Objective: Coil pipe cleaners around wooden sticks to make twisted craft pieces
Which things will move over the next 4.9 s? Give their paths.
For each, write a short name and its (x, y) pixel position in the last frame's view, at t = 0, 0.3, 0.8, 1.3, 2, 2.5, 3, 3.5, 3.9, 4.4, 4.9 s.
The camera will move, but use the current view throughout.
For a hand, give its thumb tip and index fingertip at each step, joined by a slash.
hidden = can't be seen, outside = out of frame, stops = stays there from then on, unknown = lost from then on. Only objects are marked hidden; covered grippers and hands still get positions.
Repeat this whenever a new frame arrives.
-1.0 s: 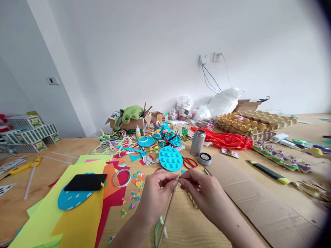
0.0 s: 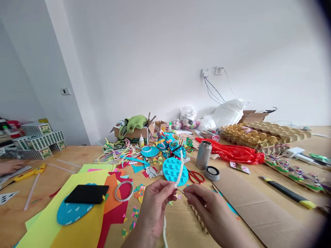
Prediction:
thin wooden stick: (199, 200) (210, 204) (219, 200) (220, 201) (216, 209) (216, 207) (215, 209) (212, 207) (206, 202) (211, 204) (210, 204)
pale cream pipe cleaner: (182, 167) (181, 171) (177, 172) (171, 174) (188, 180) (187, 184) (187, 206) (197, 195) (196, 185) (194, 215) (192, 201)
left hand: (175, 183)/(176, 185) (180, 192)/(177, 190) (183, 196)/(179, 190) (185, 198)/(181, 194) (182, 201)/(187, 202) (179, 190)/(179, 198) (175, 186)/(174, 197) (180, 197)/(184, 195) (180, 194)/(181, 196) (175, 186)/(175, 196) (178, 192)/(181, 189)
right hand: (185, 193)/(183, 200) (189, 194)/(185, 202) (190, 195)/(186, 204) (190, 195)/(185, 202) (186, 194)/(188, 206) (183, 193)/(185, 204) (182, 199)/(177, 202) (183, 194)/(183, 205) (183, 193)/(180, 193) (185, 201)/(173, 197) (184, 196)/(176, 197)

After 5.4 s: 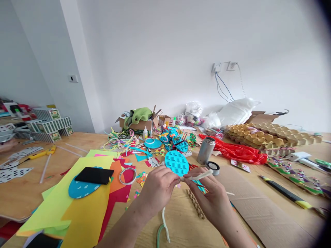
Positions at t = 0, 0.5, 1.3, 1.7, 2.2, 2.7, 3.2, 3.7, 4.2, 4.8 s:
thin wooden stick: (207, 187) (213, 183) (209, 184) (204, 184) (207, 179) (210, 183) (202, 178) (202, 168) (194, 158) (195, 158)
pale cream pipe cleaner: (197, 178) (196, 197) (195, 201) (197, 187) (194, 199) (193, 207) (191, 191) (191, 195) (190, 183) (196, 181)
left hand: (180, 180)/(182, 182) (180, 177)/(178, 186) (178, 178)/(178, 177) (177, 177)/(179, 179) (178, 177)/(177, 185) (176, 177)/(178, 186) (177, 177)/(180, 177) (176, 176)/(181, 179) (176, 176)/(180, 175) (180, 179)/(183, 179)
right hand: (188, 180)/(184, 180) (189, 189)/(177, 185) (185, 186)/(177, 184) (184, 182)/(180, 181) (187, 188)/(177, 184) (185, 192)/(174, 186) (184, 184)/(178, 181) (186, 187)/(177, 183) (181, 180)/(184, 180) (187, 178)/(186, 185)

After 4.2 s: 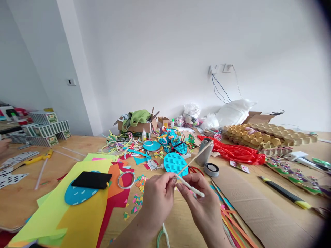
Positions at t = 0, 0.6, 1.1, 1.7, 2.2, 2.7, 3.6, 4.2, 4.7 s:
thin wooden stick: (192, 161) (193, 160) (190, 160) (197, 163) (194, 164) (190, 164) (192, 167) (192, 166) (197, 171)
pale cream pipe cleaner: (188, 186) (194, 184) (194, 182) (197, 181) (195, 181) (192, 182) (193, 184) (191, 183) (191, 190)
left hand: (174, 179)/(178, 178) (178, 182)/(182, 182) (184, 179)/(185, 186) (186, 183)/(191, 190) (190, 187)/(194, 190) (186, 184)/(189, 187) (196, 195)/(192, 188) (188, 186)/(188, 188) (192, 193)/(197, 202)
right hand: (179, 183)/(183, 183) (185, 181)/(185, 188) (185, 180)/(184, 186) (191, 183)/(190, 188) (190, 181)/(189, 185) (187, 182)/(184, 186) (190, 184)/(189, 188) (189, 182)/(188, 187) (192, 187)/(189, 190)

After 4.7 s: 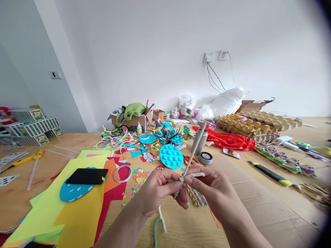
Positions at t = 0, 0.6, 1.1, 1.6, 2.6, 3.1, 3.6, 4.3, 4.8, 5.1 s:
thin wooden stick: (190, 161) (185, 160) (189, 162) (186, 163) (190, 162) (187, 165) (185, 163) (188, 166) (189, 167) (190, 168)
pale cream pipe cleaner: (184, 179) (182, 172) (183, 180) (182, 181) (183, 179) (184, 176) (181, 173) (182, 185) (182, 178) (182, 181)
left hand: (185, 182)/(190, 190) (181, 176)/(183, 179) (188, 183)/(189, 189) (190, 186)/(190, 184) (186, 180)/(189, 185) (186, 180)/(186, 175) (181, 176)/(185, 176) (188, 184)/(191, 186) (186, 178)/(190, 185) (186, 179)/(192, 190)
right hand: (185, 177)/(183, 180) (182, 173)/(182, 177) (188, 176)/(189, 183) (187, 175)/(188, 182) (187, 177)/(190, 184) (183, 175)/(186, 181) stops

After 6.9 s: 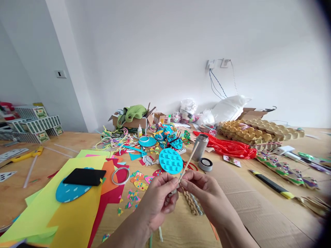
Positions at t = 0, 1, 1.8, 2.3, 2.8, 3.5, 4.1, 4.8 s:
thin wooden stick: (184, 173) (180, 172) (179, 172) (179, 172) (182, 174) (183, 173) (184, 174) (189, 177)
pale cream pipe cleaner: (173, 192) (176, 177) (175, 177) (175, 178) (168, 197) hidden hidden (177, 202)
left hand: (180, 178)/(178, 185) (178, 176)/(175, 181) (177, 176)/(174, 179) (177, 178)/(174, 180) (179, 180)/(176, 184) (181, 180)/(177, 185) (182, 181)/(178, 185) (187, 186)/(187, 191)
right hand: (181, 181)/(182, 186) (179, 176)/(180, 184) (179, 175)/(179, 182) (181, 176)/(181, 183) (180, 177)/(181, 184) (180, 175)/(181, 186) (179, 177)/(184, 188) (182, 179)/(188, 191)

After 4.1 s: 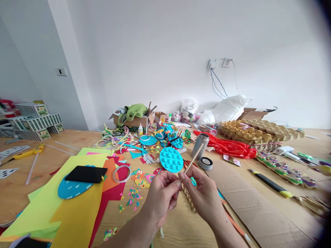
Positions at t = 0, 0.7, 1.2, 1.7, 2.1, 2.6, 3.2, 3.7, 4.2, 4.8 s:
thin wooden stick: (185, 172) (190, 176) (193, 177) (195, 178) (193, 174) (191, 176) (191, 174) (191, 173) (189, 172) (186, 170)
pale cream pipe cleaner: hidden (179, 199) (185, 194) (187, 192) hidden hidden hidden (179, 200) (177, 198) (176, 191)
left hand: (183, 178)/(179, 183) (188, 184)/(189, 189) (191, 186)/(187, 194) (190, 187)/(187, 192) (190, 183)/(184, 193) (192, 183)/(184, 193) (188, 183)/(185, 193) (188, 183)/(190, 190) (186, 182)/(185, 192) (183, 179)/(183, 186)
right hand: (180, 175)/(186, 186) (183, 177)/(190, 189) (185, 178)/(192, 192) (185, 179)/(192, 193) (187, 177)/(190, 191) (184, 177)/(190, 191) (184, 176)/(188, 189) (185, 172)/(191, 183) (183, 174)/(187, 186) (187, 171)/(184, 183)

